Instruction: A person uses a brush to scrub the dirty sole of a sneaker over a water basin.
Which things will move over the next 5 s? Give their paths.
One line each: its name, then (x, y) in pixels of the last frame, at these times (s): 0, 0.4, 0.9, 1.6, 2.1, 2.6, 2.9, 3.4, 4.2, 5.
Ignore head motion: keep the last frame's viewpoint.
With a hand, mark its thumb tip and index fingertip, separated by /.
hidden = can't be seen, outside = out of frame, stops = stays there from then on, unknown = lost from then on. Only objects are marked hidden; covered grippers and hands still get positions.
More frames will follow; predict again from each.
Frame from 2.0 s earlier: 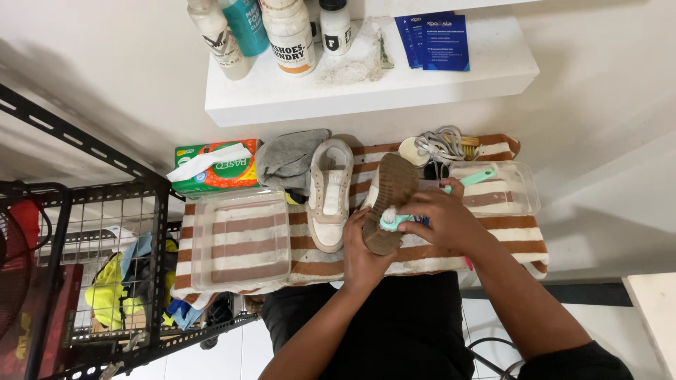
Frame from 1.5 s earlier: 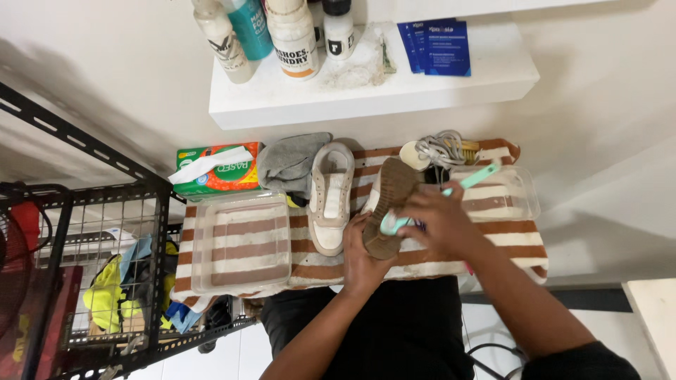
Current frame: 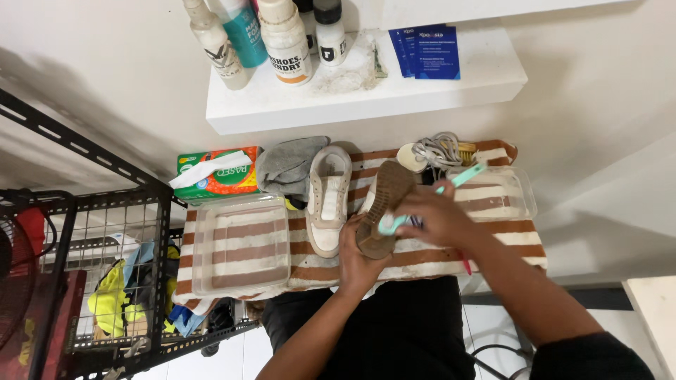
mint green long-handled brush: (433, 197) (439, 200) (447, 191) (423, 210) (434, 196) (443, 176) (433, 184) (445, 175) (427, 208) (420, 211)
right hand: (393, 232)/(398, 220) (396, 235)/(400, 223) (407, 218)/(413, 208) (382, 253)/(390, 242) (390, 241)/(402, 225) (401, 212)/(405, 197) (396, 225)/(398, 208) (406, 205)/(409, 192) (386, 250)/(394, 236) (381, 259)/(386, 242)

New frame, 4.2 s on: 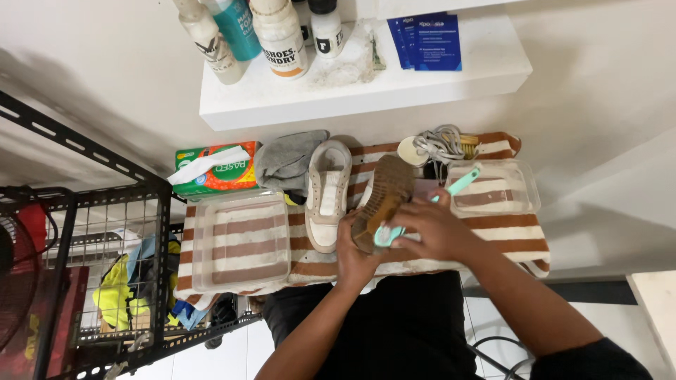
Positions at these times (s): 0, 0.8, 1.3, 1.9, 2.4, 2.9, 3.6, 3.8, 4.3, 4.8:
mint green long-handled brush: (428, 204) (420, 207) (439, 187) (430, 190) (419, 198) (417, 206) (437, 189) (436, 182) (413, 202) (430, 180)
right hand: (386, 247)/(394, 232) (381, 256)/(386, 239) (393, 222)/(404, 210) (385, 229)/(396, 215) (379, 246)/(387, 230) (376, 257)/(386, 238) (390, 228)/(400, 211) (391, 223)/(403, 206) (373, 254)/(383, 233) (383, 229)/(395, 208)

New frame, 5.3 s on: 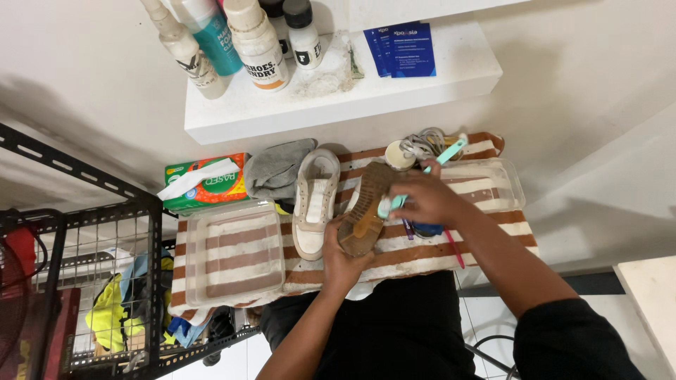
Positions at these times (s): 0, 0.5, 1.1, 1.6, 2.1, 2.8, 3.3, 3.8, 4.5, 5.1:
mint green long-handled brush: (423, 175) (429, 168) (416, 186) (423, 178) (399, 206) (396, 212) (411, 198) (426, 180) (411, 197) (408, 192)
right hand: (388, 220)/(394, 203) (385, 206)/(395, 190) (369, 231)/(382, 213) (379, 212)/(386, 196) (362, 253)/(374, 236) (358, 270)/(368, 248) (367, 249)/(376, 230) (386, 215)/(395, 200) (368, 245)/(378, 229) (374, 231)/(384, 215)

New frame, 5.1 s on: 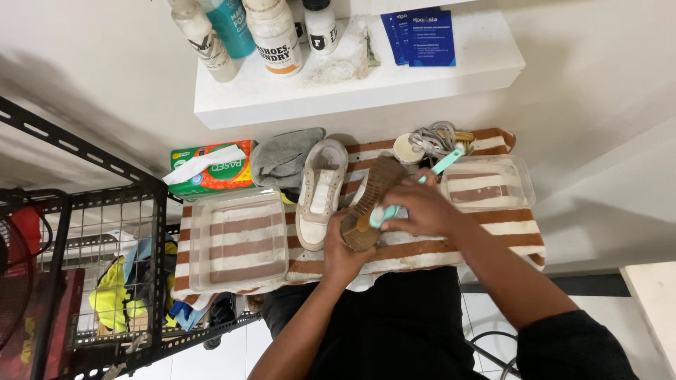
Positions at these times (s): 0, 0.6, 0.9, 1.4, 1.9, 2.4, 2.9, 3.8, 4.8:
mint green long-handled brush: (417, 185) (409, 206) (407, 208) (420, 186) (429, 172) (398, 201) (422, 177) (459, 149) (400, 139)
right hand: (381, 223)/(392, 207) (367, 256)/(382, 237) (366, 260)/(377, 241) (374, 231)/(385, 216) (387, 208)/(393, 195) (361, 257)/(371, 236) (377, 220)/(388, 204) (396, 174)/(408, 160) (299, 143)/(280, 126)

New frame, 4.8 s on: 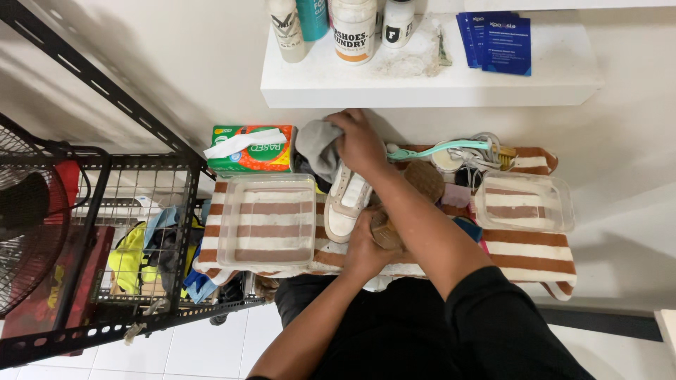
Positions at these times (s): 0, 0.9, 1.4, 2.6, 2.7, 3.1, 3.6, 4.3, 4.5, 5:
mint green long-handled brush: (438, 148) (438, 148) (438, 148) (438, 148) (448, 146) (471, 144) (571, 188) (545, 186) (532, 166) (553, 182)
light grey cloth: (319, 146) (433, 192) (418, 193) (437, 247) stops
bundle of grey shoelaces: (478, 153) (478, 153) (478, 153) (478, 153) (478, 153) (498, 160) (524, 168) (501, 158) (498, 154) (496, 147)
left hand: (415, 250)/(384, 212) (405, 239)/(382, 205) (409, 238)/(389, 208) (414, 248)/(382, 213) (412, 244)/(382, 211) (410, 246)/(380, 211) (417, 246)/(396, 214) stops
right hand: (343, 137)/(328, 116) (414, 200)/(399, 193) (406, 183)/(419, 189) (450, 167)/(438, 140) (442, 168)/(431, 139) (465, 145)/(452, 132) (560, 192)/(557, 179) (539, 187)/(541, 181) (525, 159)/(524, 151) (542, 185)/(551, 201)

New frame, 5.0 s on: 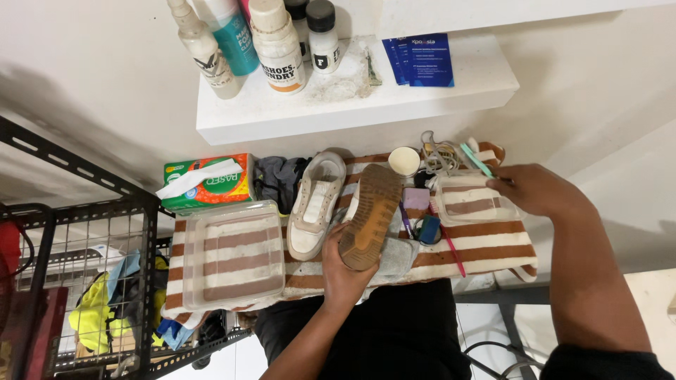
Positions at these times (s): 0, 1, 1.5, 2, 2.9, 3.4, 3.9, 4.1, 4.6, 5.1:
mint green long-handled brush: (494, 176) (532, 204) (424, 188) (425, 180) (402, 192) (411, 179) (426, 170) (407, 190) (408, 185) (418, 175)
right hand: (486, 180)/(498, 193) (494, 200)/(478, 183) (376, 214)/(383, 196) (381, 203)/(389, 191) (361, 227)/(371, 213) (371, 209)/(380, 196) (381, 190)/(388, 182) (369, 223)/(376, 207) (362, 216)/(375, 202) (376, 195)/(388, 186)

